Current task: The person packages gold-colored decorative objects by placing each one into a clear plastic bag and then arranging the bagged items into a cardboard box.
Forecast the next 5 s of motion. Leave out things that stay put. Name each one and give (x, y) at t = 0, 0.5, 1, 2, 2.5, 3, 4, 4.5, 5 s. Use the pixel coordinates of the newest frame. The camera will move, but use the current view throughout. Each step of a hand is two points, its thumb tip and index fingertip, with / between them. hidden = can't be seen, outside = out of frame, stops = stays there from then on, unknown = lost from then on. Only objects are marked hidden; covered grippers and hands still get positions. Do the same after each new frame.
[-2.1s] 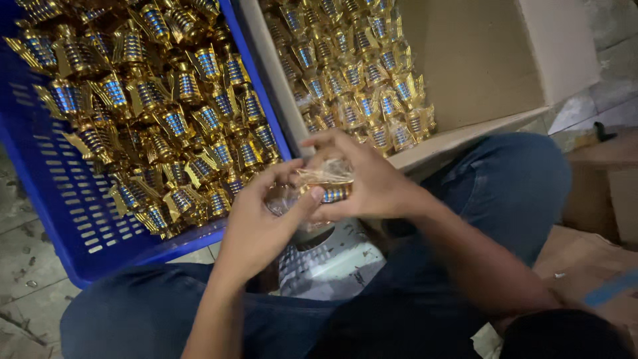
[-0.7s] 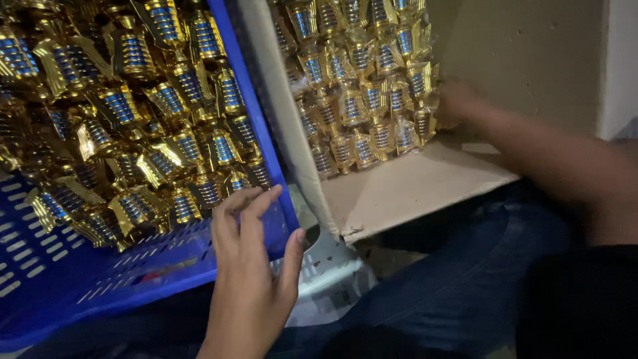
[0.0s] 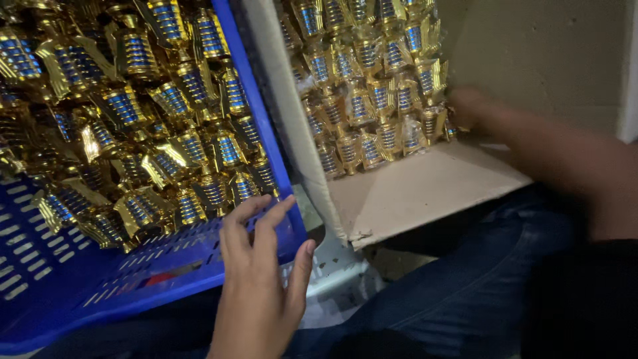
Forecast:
gold trophy ornament: hidden hidden hidden hidden hidden hidden (331, 270) (387, 234) outside
right hand: (448, 121)/(452, 111) (449, 120)/(448, 101) (427, 98)/(438, 83) (272, 90)/(255, 92) (153, 214)/(128, 201) (442, 225)/(438, 145) (334, 295)/(314, 255) (414, 228)/(378, 192) outside/(303, 303)

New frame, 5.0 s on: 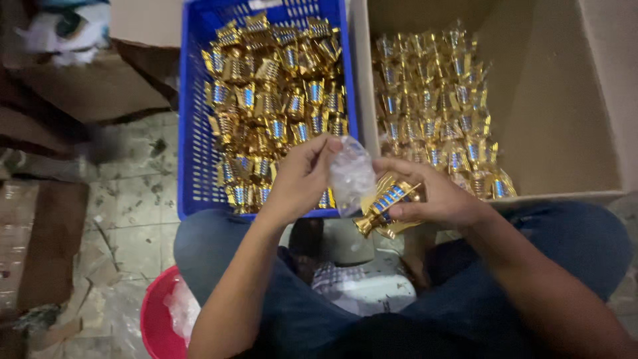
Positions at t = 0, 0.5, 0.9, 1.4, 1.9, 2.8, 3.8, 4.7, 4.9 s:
gold trophy ornament: (390, 202) (403, 218) (400, 200) (383, 166) (382, 177) (380, 189) (364, 189) (333, 167) (341, 166)
clear plastic bag: (351, 177) (353, 208) (348, 162) (365, 146) (375, 157) (367, 175) (368, 184) (361, 161) (380, 159)
left hand: (333, 143)/(348, 157) (346, 181)/(329, 192) (315, 172)/(333, 136) (353, 192)/(374, 143) (375, 207)/(392, 152) (346, 175)/(339, 177) (349, 202)/(357, 161) (342, 183)/(331, 153) (350, 183)/(341, 151)
right hand: (386, 227)/(366, 165) (387, 241)/(388, 227) (394, 225)/(375, 184) (374, 187)/(387, 136) (375, 189)/(376, 154) (368, 207)/(376, 179) (385, 218)/(380, 165) (409, 179)/(410, 174) (450, 144)/(444, 128)

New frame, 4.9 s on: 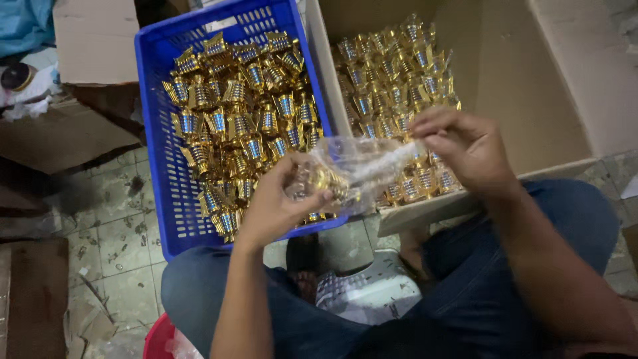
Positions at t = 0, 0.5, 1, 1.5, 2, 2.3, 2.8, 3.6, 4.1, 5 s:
gold trophy ornament: (321, 182) (349, 203) (369, 185) (357, 194) (354, 206) (360, 201) (366, 205) (377, 203) (360, 197) (359, 191)
clear plastic bag: (359, 170) (375, 186) (363, 162) (355, 174) (350, 194) (353, 186) (354, 201) (372, 192) (355, 183) (353, 185)
left hand: (333, 198)/(318, 167) (360, 216)/(346, 194) (369, 200)/(346, 169) (306, 159)/(342, 154) (319, 174)/(337, 176) (337, 167)/(360, 172) (365, 200)/(355, 177) (376, 200)/(361, 201) (334, 176)/(326, 190) (351, 176)/(335, 187)
right hand: (425, 144)/(416, 128) (388, 177)/(384, 148) (384, 147)/(358, 139) (395, 138)/(373, 133) (377, 158)/(368, 154) (367, 169)/(357, 155) (363, 195)/(353, 171) (369, 162)/(372, 166) (351, 179)/(364, 161) (362, 186)/(357, 154)

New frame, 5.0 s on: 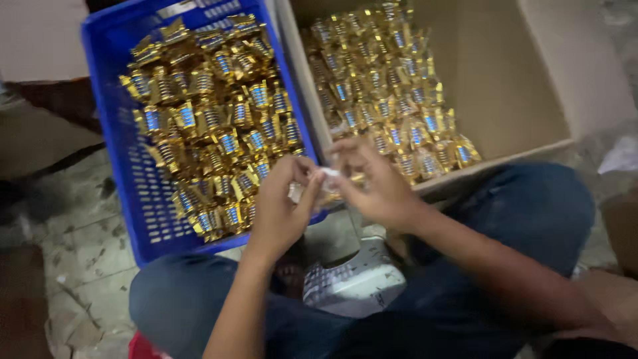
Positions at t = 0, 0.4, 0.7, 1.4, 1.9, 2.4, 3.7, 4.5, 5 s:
gold trophy ornament: (331, 191) (352, 186) (320, 192) (338, 198) (331, 190) (331, 197) (338, 202) (359, 200) (344, 207)
clear plastic bag: (325, 184) (340, 189) (317, 189) (330, 186) (332, 179) (333, 186) (332, 192) (327, 206) (334, 197)
left hand: (322, 176)/(305, 189) (322, 181)/(302, 198) (296, 166)/(282, 184) (327, 183)/(298, 147) (277, 163)/(303, 179) (300, 167)/(325, 161) (314, 186)/(342, 150) (350, 223)/(338, 185) (347, 204)/(325, 215)
right hand: (335, 185)/(327, 151) (329, 192)/(330, 171) (338, 171)/(336, 168) (341, 174)/(332, 168) (357, 151)/(346, 138) (336, 176)/(326, 161) (349, 161)/(340, 154) (335, 203)/(325, 189) (338, 178)/(339, 178)

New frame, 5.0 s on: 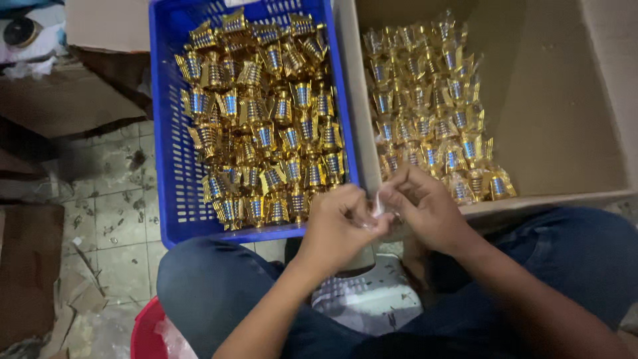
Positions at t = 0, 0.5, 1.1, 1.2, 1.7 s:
gold trophy ornament: (389, 221) (373, 224) (382, 218) (380, 215) (379, 210)
clear plastic bag: (379, 209) (371, 199) (378, 193) (376, 191) (376, 188)
left hand: (392, 219)/(368, 226) (371, 197)/(355, 203) (383, 192)/(366, 202) (381, 189)/(364, 201) (385, 193)/(370, 194)
right hand: (386, 190)/(386, 191) (370, 212)/(370, 168) (385, 200)/(386, 164) (380, 201)/(387, 164) (379, 189)/(371, 182)

